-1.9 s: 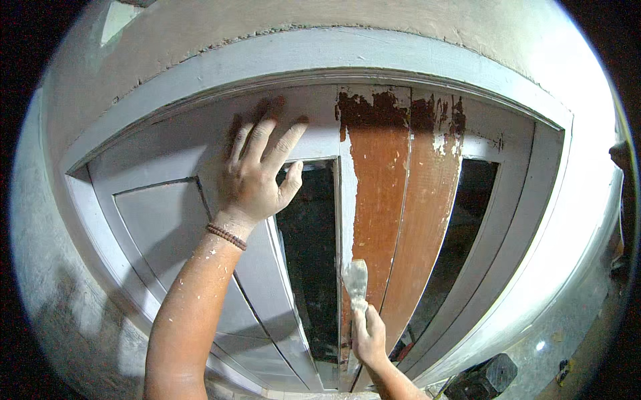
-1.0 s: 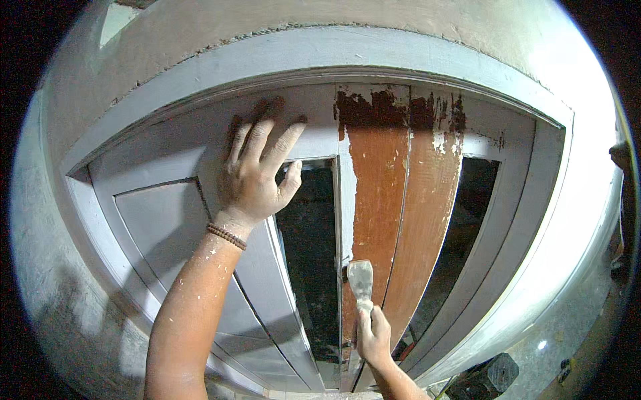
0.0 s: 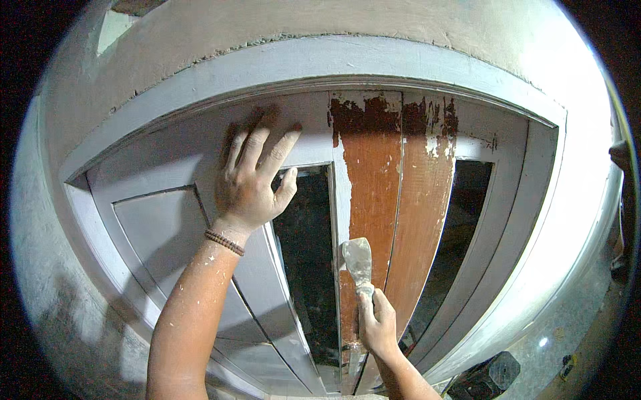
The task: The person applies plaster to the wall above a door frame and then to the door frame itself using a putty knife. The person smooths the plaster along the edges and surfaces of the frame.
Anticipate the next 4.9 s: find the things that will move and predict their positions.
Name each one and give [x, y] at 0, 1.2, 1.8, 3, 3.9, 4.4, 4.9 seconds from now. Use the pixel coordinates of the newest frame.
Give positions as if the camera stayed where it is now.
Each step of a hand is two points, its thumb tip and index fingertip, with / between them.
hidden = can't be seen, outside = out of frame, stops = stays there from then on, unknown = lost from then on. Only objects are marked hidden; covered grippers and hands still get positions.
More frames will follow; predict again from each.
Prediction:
metal putty knife: [361, 272] [369, 285] [385, 287] [370, 288] [359, 292] [359, 274] [358, 283]
right hand: [362, 299]/[360, 298] [362, 315]/[377, 303] [384, 315]/[387, 306] [366, 314]/[370, 311] [355, 314]/[357, 308] [355, 304]/[356, 299] [355, 305]/[357, 298]

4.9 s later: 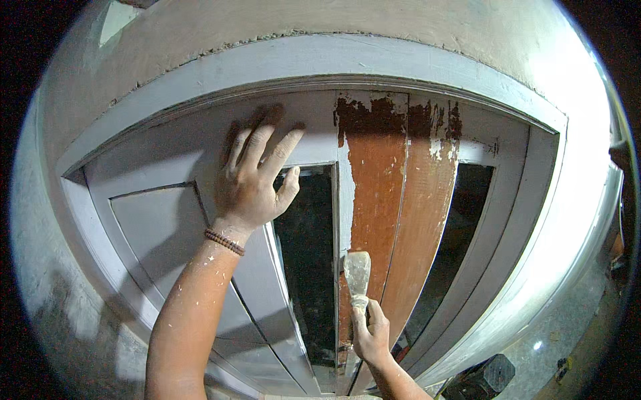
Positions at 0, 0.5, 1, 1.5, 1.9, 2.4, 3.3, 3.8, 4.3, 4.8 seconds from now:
metal putty knife: [358, 284] [358, 281] [360, 263] [360, 271] [361, 269] [356, 267] [396, 263] [364, 274] [362, 260] [366, 255]
right hand: [354, 306]/[356, 299] [355, 302]/[356, 297] [357, 295]/[357, 288] [355, 295]/[356, 289] [357, 292]/[358, 288] [353, 294]/[355, 289] [379, 313]/[382, 287] [367, 294]/[357, 288] [364, 289]/[353, 282] [368, 283]/[354, 280]

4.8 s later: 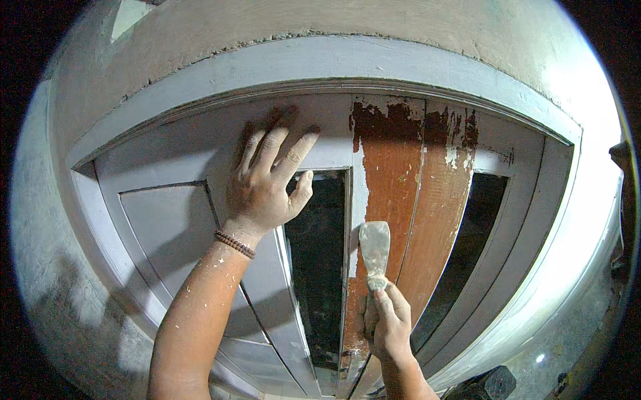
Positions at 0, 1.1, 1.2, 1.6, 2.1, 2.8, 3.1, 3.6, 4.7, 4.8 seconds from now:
metal putty knife: [376, 262] [366, 261] [366, 272] [367, 268] [367, 246] [378, 266] [377, 259] [373, 263] [377, 230] [376, 238]
right hand: [377, 291]/[363, 286] [369, 289]/[356, 280] [369, 289]/[355, 281] [369, 284]/[356, 278] [370, 274]/[354, 269] [379, 309]/[383, 279] [379, 301]/[380, 277] [368, 300]/[373, 278] [374, 277]/[377, 254] [376, 279]/[377, 256]

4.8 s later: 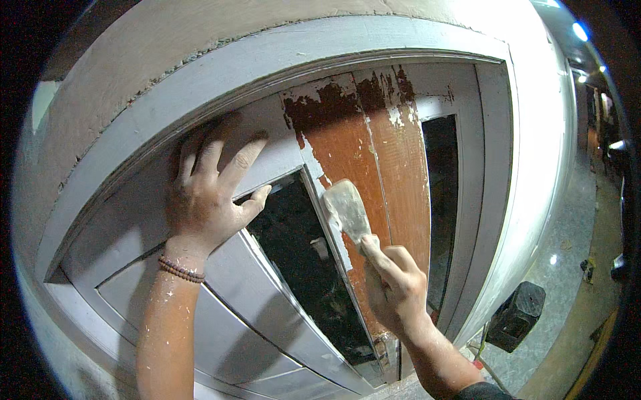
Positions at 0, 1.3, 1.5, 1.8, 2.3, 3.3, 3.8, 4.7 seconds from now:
metal putty knife: [355, 222] [352, 217] [352, 212] [340, 198] [335, 185] [342, 190] [338, 168] [346, 206]
right hand: [372, 261]/[363, 239] [370, 254]/[360, 230] [370, 252]/[362, 230] [360, 240]/[352, 215] [360, 234]/[351, 209] [362, 234]/[353, 205] [365, 221]/[354, 193] [361, 240]/[350, 215]

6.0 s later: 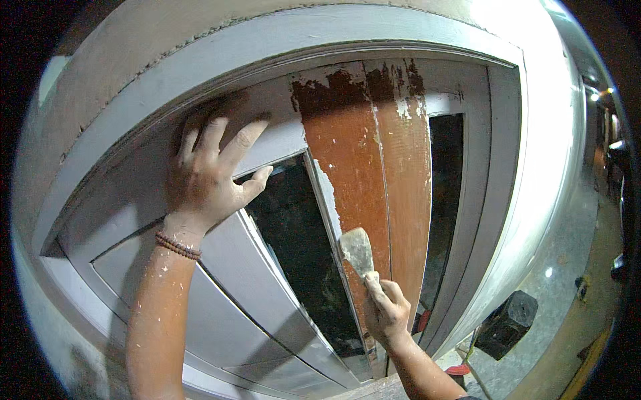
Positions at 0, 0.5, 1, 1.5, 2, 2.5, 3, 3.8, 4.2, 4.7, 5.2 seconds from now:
metal putty knife: [363, 262] [365, 281] [364, 280] [361, 273] [365, 285] [363, 278] [355, 276] [335, 282] [347, 288] [357, 292] [359, 291]
left hand: [256, 168]/[259, 122] [259, 165]/[261, 119] [258, 164]/[263, 118] [255, 163]/[260, 119] [254, 161]/[258, 118] [256, 163]/[260, 117] [254, 162]/[260, 118] [216, 164]/[220, 124] [210, 169]/[212, 130] [241, 158]/[245, 115] [246, 160]/[253, 118]
right hand: [369, 297]/[367, 282] [371, 304]/[367, 291] [371, 305]/[368, 291] [371, 307]/[367, 291] [372, 308]/[369, 292] [369, 306]/[365, 289] [364, 311]/[361, 296] [346, 319]/[362, 285] [365, 319]/[358, 301] [366, 320]/[372, 294] [367, 316]/[372, 293]

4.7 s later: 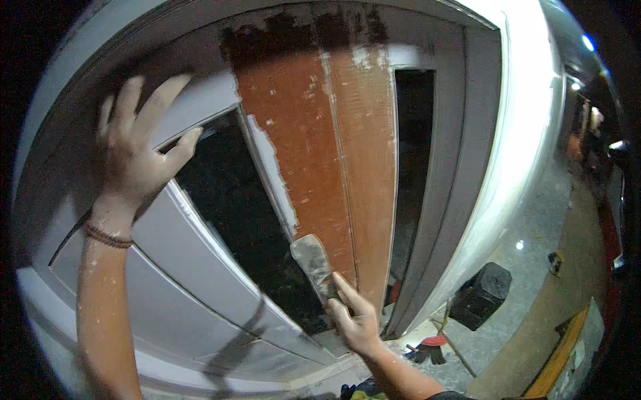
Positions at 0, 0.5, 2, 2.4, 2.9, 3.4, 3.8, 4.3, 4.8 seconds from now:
metal putty knife: [319, 273] [321, 272] [316, 257] [340, 259] [316, 261] [322, 262] [325, 263] [318, 247] [319, 255]
left hand: [175, 132]/[175, 81] [179, 133]/[180, 83] [176, 131]/[178, 80] [174, 128]/[176, 78] [177, 135]/[186, 86] [254, 185]/[237, 134] [256, 191]/[242, 144] stops
right hand: [330, 304]/[335, 275] [331, 300]/[335, 274] [330, 291]/[333, 265] [352, 296]/[356, 266] [326, 297]/[326, 276] [333, 303]/[331, 277] [336, 294]/[333, 276] [333, 290]/[328, 271] [332, 289]/[327, 271]

